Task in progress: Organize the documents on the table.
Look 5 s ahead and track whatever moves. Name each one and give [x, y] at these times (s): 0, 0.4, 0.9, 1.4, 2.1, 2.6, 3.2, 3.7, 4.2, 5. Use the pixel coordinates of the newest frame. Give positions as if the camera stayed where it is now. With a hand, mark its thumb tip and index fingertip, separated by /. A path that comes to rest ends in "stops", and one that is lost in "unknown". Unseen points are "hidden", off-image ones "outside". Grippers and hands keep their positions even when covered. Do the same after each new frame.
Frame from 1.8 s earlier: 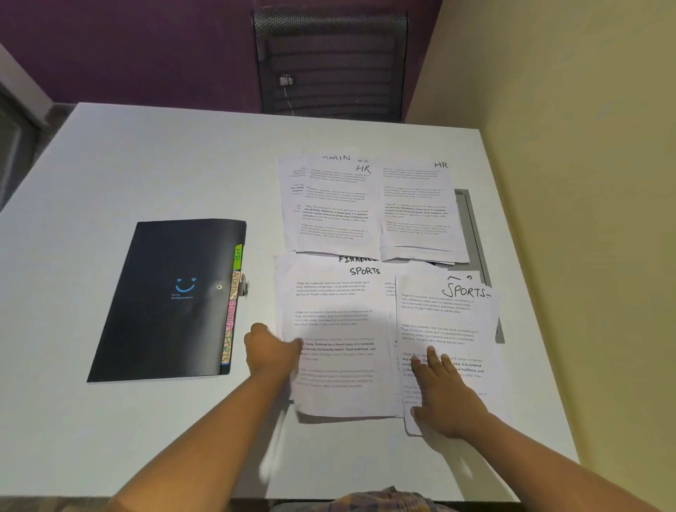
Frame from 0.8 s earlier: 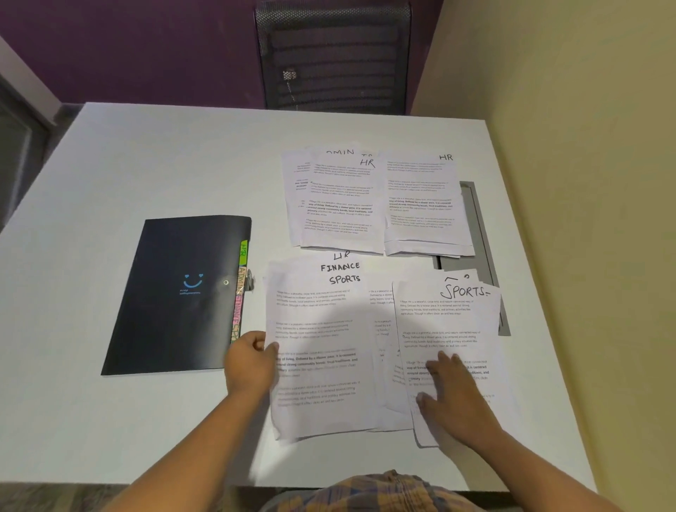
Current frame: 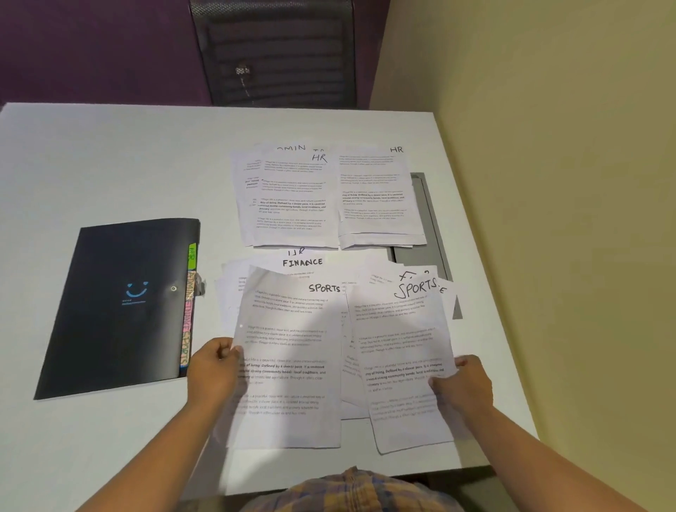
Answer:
printed sheet labeled SPORTS: [289, 357] [305, 366] [302, 361] [295, 355] [323, 318] [339, 342] [337, 320] [328, 307] [332, 335] [314, 316]
printed sheet labeled SPORTS: [404, 359] [401, 361] [407, 376] [428, 352] [410, 310] [353, 223] [349, 205] [322, 231] hidden hidden
paper stack with FINANCE and ADMIN sheets: [407, 274] [400, 274] [393, 278] [381, 388] stops
left hand: [236, 348]/[237, 353] [266, 372]/[266, 365] [257, 369]/[260, 366] [251, 359]/[258, 353] [264, 321]/[272, 313] [288, 333]/[280, 310] [289, 329]/[291, 314] [281, 328]/[273, 322] [281, 342]/[259, 359] [268, 326]/[271, 315]
right hand: [430, 381]/[453, 367] [417, 377]/[439, 367] [438, 398]/[438, 395] [463, 360]/[460, 366] [426, 327]/[423, 325] [391, 320]/[386, 320] [389, 322]/[381, 319] [385, 329]/[387, 337] [377, 348]/[373, 346] [341, 350]/[346, 351]

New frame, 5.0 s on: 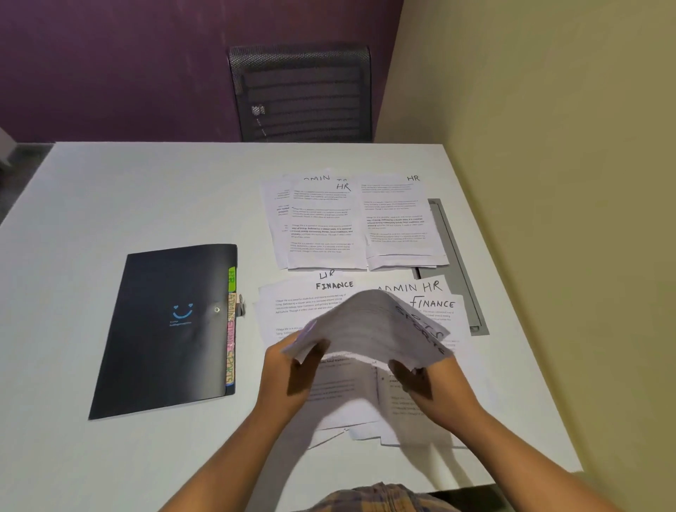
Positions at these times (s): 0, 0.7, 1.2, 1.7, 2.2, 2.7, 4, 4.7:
printed sheet labeled SPORTS: [364, 329] [357, 314] [366, 274] [366, 242] [353, 232] [355, 235] [354, 238] [361, 239]
printed sheet labeled SPORTS: hidden hidden hidden hidden hidden [406, 174] [429, 212] [452, 210]
paper stack topped by HR sheet: [401, 220] [401, 220] [401, 220] [417, 216] [408, 217] [415, 232] [409, 225] [421, 224]
left hand: [321, 340]/[326, 330] [293, 333]/[305, 338] [320, 302]/[326, 291] [330, 264]/[334, 256] [319, 253]/[323, 245] [320, 255]/[322, 246] [320, 260]/[321, 248] [324, 259]/[324, 247]
right hand: [390, 361]/[397, 362] [400, 342]/[392, 346] [426, 284]/[420, 291] [437, 238]/[439, 254] [426, 252]/[430, 252] [436, 256]/[434, 252] [427, 250]/[429, 247] [454, 222]/[458, 236]

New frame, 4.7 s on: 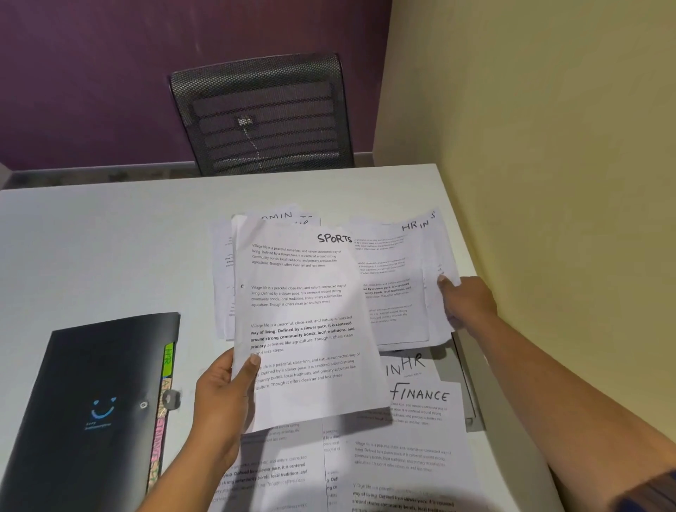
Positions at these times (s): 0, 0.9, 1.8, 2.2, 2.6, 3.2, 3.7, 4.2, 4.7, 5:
printed sheet labeled SPORTS: [308, 322] [287, 361] [282, 287] [400, 354] hidden hidden hidden hidden hidden hidden
printed sheet labeled SPORTS: hidden hidden [263, 260] [350, 324] hidden hidden hidden hidden hidden hidden
printed sheet labeled SPORTS: [439, 259] [444, 327] [321, 423] [325, 412] [326, 441] [325, 427] [321, 383] [361, 314] stops
paper stack with HR and ADMIN sheets: [225, 269] [225, 269] [225, 269] [225, 269] [225, 269] [225, 269] [225, 269] [249, 276] [263, 271] [258, 268]
left hand: [256, 356]/[258, 339] [239, 404]/[240, 385] [242, 474]/[245, 441] [250, 457]/[247, 481] [258, 458]/[270, 443] [259, 444]/[266, 448] [264, 412]/[273, 407] [233, 323]/[228, 327] [256, 312]/[223, 303] [244, 298]/[226, 309]
right hand: [440, 279]/[445, 296] [498, 380]/[492, 371] [346, 476]/[348, 445] [354, 443]/[364, 428] [345, 459]/[348, 437] [361, 447]/[366, 437] [360, 399]/[357, 387] [391, 326]/[390, 324] stops

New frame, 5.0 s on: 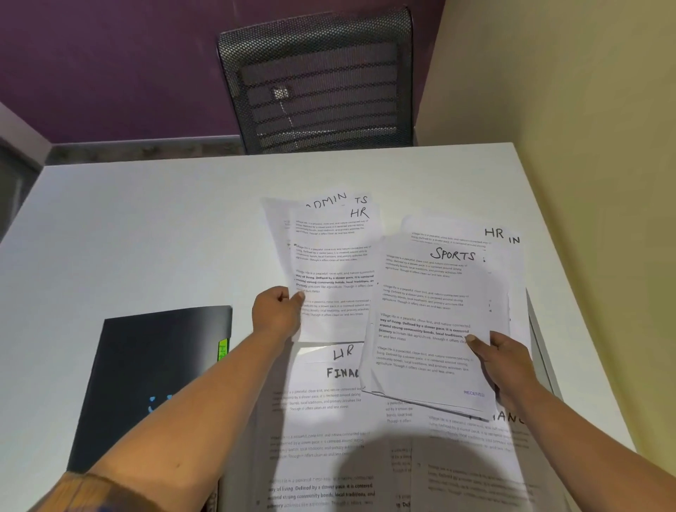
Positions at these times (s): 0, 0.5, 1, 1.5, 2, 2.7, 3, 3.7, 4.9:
printed sheet labeled SPORTS: [431, 322] [430, 322] [431, 319] [432, 318] [433, 321] [432, 320] [435, 321] [357, 333] [413, 374]
printed sheet labeled SPORTS: hidden hidden hidden hidden [273, 231] [224, 285] [165, 234] [371, 507] outside
paper stack with HR and ADMIN sheets: [333, 269] [340, 273] [340, 272] [341, 269] [341, 273] [343, 288] stops
printed sheet labeled FINANCE: hidden [299, 237] [286, 231] [297, 220] [287, 236] [267, 270] stops
left hand: [301, 294]/[284, 307] [302, 304]/[306, 297] [308, 264]/[295, 281] [309, 283]/[302, 261] [276, 235]/[283, 253] [204, 261]/[210, 264] [126, 234]/[136, 242] [297, 452]/[283, 426] outside
right hand: [467, 336]/[465, 332] [466, 335]/[465, 331] [468, 333]/[466, 333] [467, 333]/[466, 330] [467, 335]/[466, 331] [467, 335]/[466, 333] [471, 335]/[470, 331] [428, 478]/[416, 452] outside/[461, 488]

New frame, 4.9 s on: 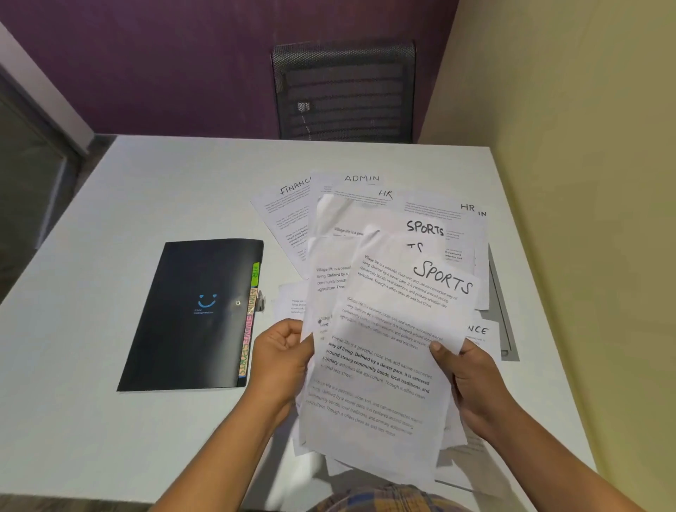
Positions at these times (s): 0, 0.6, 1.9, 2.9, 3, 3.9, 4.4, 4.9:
printed sheet labeled SPORTS: [389, 359] [389, 373] [378, 325] [382, 350] [389, 359] [389, 322] [348, 315] [343, 331]
left hand: [324, 337]/[321, 333] [365, 366]/[352, 338] [331, 351]/[338, 349] [335, 330]/[343, 312] [336, 339]/[343, 320] [325, 334]/[338, 332] [300, 337]/[309, 330] [233, 357]/[218, 350]
right hand: [431, 344]/[423, 331] [425, 348]/[412, 340] [411, 353]/[405, 350] [424, 339]/[414, 327] [428, 347]/[413, 328] [404, 345]/[405, 354] [384, 331]/[377, 324] [376, 353]/[374, 346]

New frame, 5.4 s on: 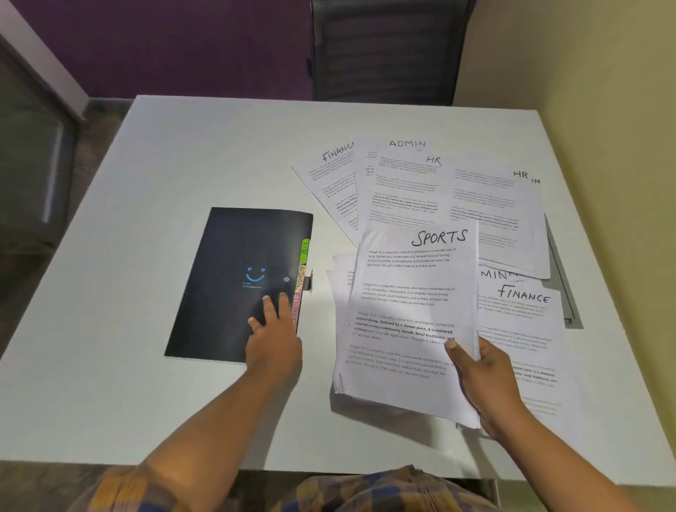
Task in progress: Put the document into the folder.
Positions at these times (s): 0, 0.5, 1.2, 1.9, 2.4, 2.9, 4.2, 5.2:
printed sheet labeled SPORTS: [410, 317] [404, 304] [423, 289] [413, 276] [381, 245] [342, 257] [302, 246] hidden
black smiley folder: [245, 283] [236, 264] [241, 269] [244, 271] [260, 280] [257, 279] [264, 272] [265, 292]
left hand: [294, 339]/[280, 293] [282, 299]/[235, 266] [265, 319]/[247, 259] [271, 318]/[255, 273] [292, 323]/[289, 286] [299, 319]/[286, 282] [306, 305]/[288, 267] [312, 351]/[305, 322]
right hand: [448, 339]/[444, 336] [442, 316]/[433, 320] [462, 304]/[458, 296] [451, 292]/[447, 287] [426, 255]/[415, 257] [381, 256]/[368, 259] [299, 298]/[313, 296] [478, 397]/[480, 407]

